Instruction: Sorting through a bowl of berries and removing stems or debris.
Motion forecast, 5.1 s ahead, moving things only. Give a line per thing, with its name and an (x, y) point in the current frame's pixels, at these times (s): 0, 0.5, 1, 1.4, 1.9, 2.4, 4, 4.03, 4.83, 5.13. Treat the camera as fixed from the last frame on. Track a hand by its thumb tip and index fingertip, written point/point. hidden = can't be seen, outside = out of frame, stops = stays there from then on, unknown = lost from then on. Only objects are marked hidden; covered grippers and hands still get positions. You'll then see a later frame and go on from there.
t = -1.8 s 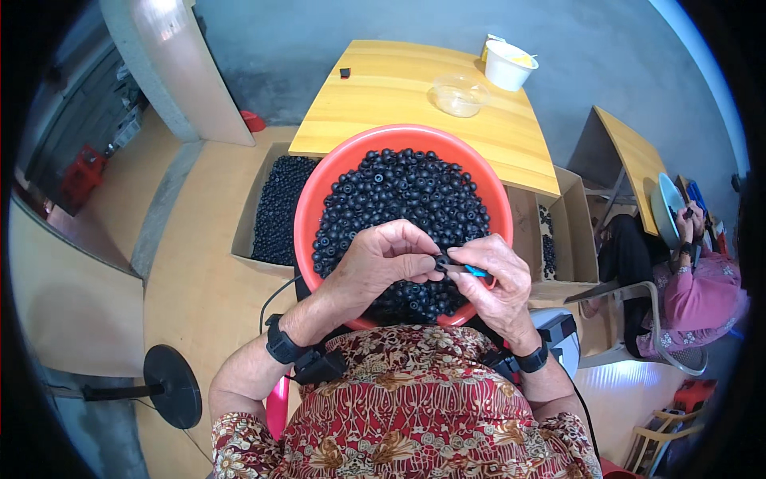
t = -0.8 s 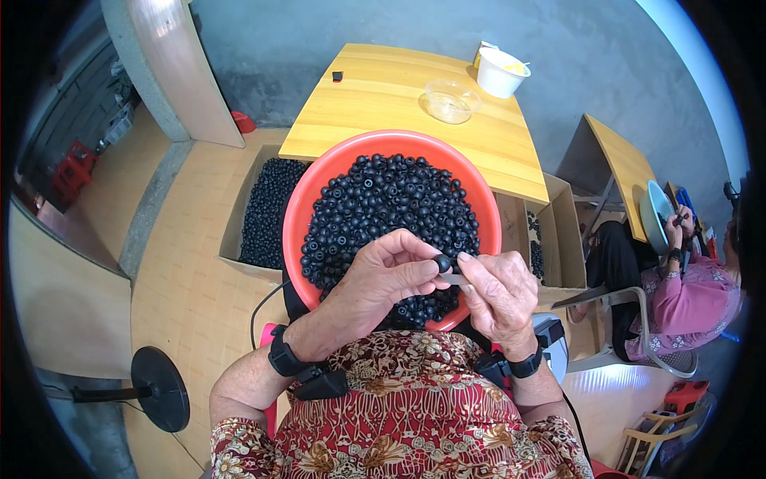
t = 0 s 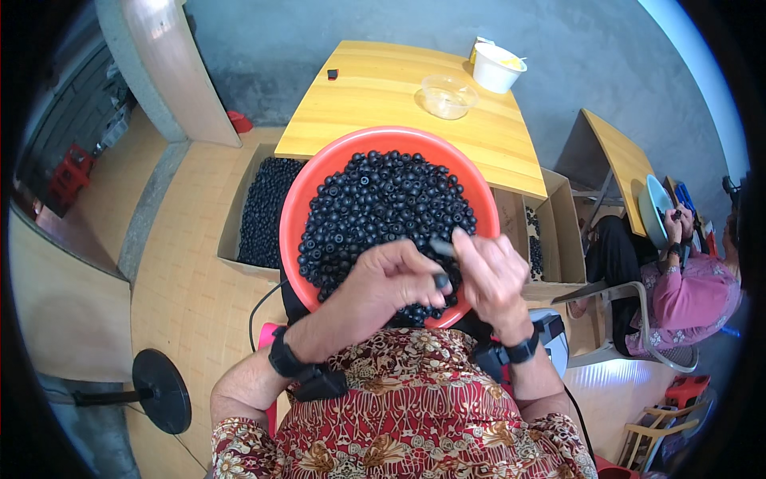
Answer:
small blue-handled knife: (450, 250) (470, 279) (450, 304) (453, 296) (462, 287) (467, 254) (457, 296) (457, 297) (458, 275) (455, 274)
round black berry: (440, 280) (435, 262) (439, 266) (440, 266) (314, 170) hidden hidden hidden hidden hidden
left hand: (431, 276)/(430, 271) (422, 263)/(424, 257) (427, 268)/(427, 260) (428, 270)/(428, 260) (307, 180)/(306, 172) (352, 239)/(354, 226) (434, 271)/(441, 260) (434, 271)/(442, 259) (435, 271)/(433, 263) (431, 274)/(431, 263)
right hand: (464, 260)/(459, 235) (460, 277)/(463, 249) (452, 293)/(445, 269) (451, 291)/(448, 265) (452, 280)/(454, 267) (456, 258)/(460, 241) (455, 292)/(451, 267) (455, 293)/(452, 267) (450, 282)/(460, 250) (449, 278)/(457, 248)

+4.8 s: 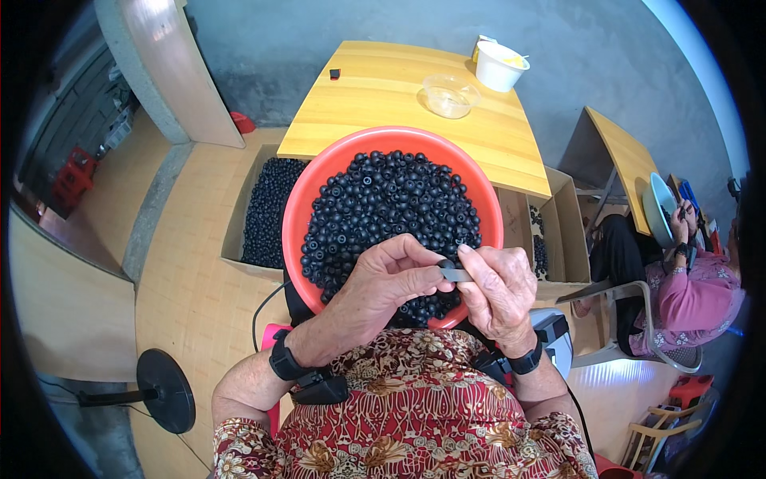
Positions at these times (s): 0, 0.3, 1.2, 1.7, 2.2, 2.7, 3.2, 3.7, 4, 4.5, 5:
small blue-handled knife: (461, 275) (458, 274) (459, 289) (454, 292) (465, 268) (475, 258) (458, 277) (469, 274) (457, 281) (454, 282) (450, 266)
round black berry: (446, 266) (443, 266) (444, 264) (429, 260) hidden hidden hidden hidden hidden hidden hidden
left hand: (437, 272)/(435, 263) (433, 274)/(433, 263) (432, 269)/(433, 259) (415, 260)/(414, 251) (261, 183)/(252, 165) (376, 256)/(381, 246) (424, 263)/(429, 256) (432, 265)/(436, 252) (427, 261)/(433, 250) stops
right hand: (453, 282)/(462, 250) (452, 278)/(460, 248) (451, 286)/(453, 256) (451, 286)/(446, 262) (463, 268)/(460, 250) (467, 261)/(465, 244) (446, 281)/(449, 252) (452, 281)/(467, 258) (460, 281)/(454, 256) (453, 285)/(449, 255) (456, 272)/(453, 244)

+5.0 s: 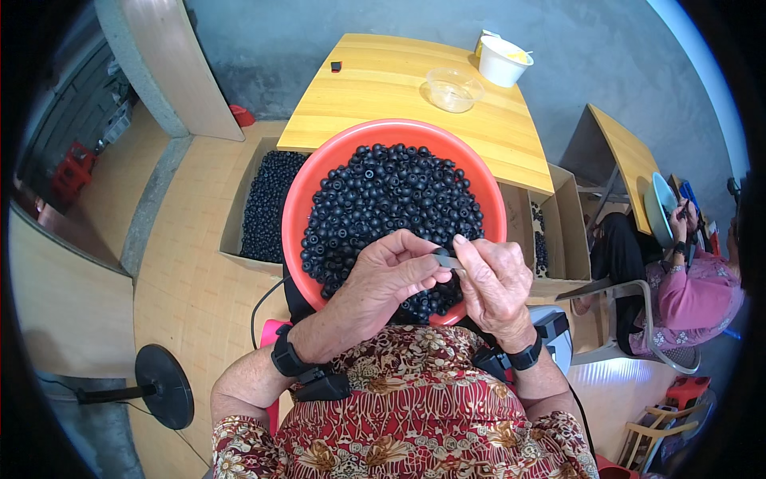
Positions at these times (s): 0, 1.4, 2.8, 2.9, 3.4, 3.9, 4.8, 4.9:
small blue-handled knife: (454, 262) (453, 294) (478, 239) (475, 239) (453, 260) (457, 265) (458, 281) (456, 285)
round black berry: hidden hidden hidden hidden (424, 258) (438, 251) stops
left hand: (428, 260)/(433, 251) (430, 261)/(434, 256) (388, 272)/(388, 259) (383, 270)/(386, 258) (413, 256)/(416, 245) (426, 252)/(430, 245) (431, 261)/(438, 250) (430, 257)/(438, 247)
right hand: (459, 269)/(457, 240) (457, 286)/(448, 259) (474, 242)/(477, 236) (470, 242)/(473, 238) (438, 268)/(445, 244) (442, 272)/(446, 252) (453, 276)/(452, 255) (452, 279)/(452, 255)

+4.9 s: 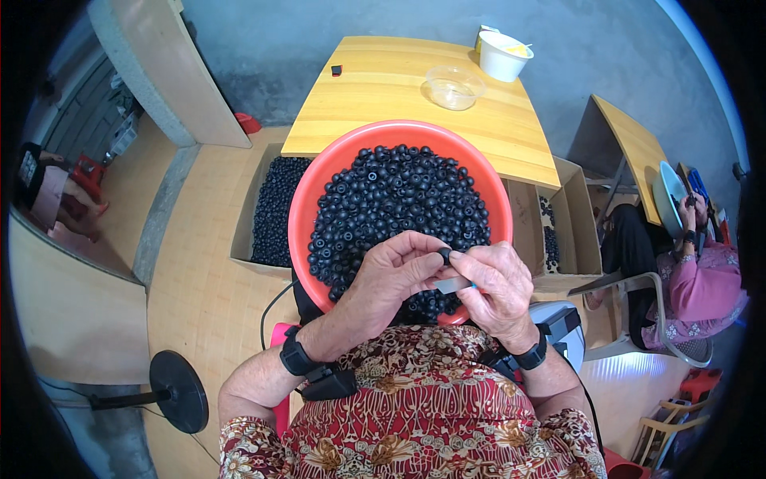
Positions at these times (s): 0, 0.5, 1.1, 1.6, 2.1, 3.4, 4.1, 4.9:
small blue-handled knife: (460, 284) (457, 262) (453, 268) (452, 266) (446, 267) (474, 260) (459, 286) (459, 262)
left hand: (433, 257)/(442, 247) (426, 253)/(436, 239) (436, 258)/(439, 242) (436, 259)/(440, 243) (424, 251)/(433, 238) (422, 254)/(426, 252) (431, 259)/(435, 253) (422, 255)/(426, 249)
right hand: (457, 278)/(455, 254) (461, 267)/(463, 239) (455, 274)/(454, 243) (457, 273)/(453, 242) (457, 274)/(450, 246) (464, 261)/(468, 230) (460, 278)/(450, 257) (453, 267)/(445, 245)

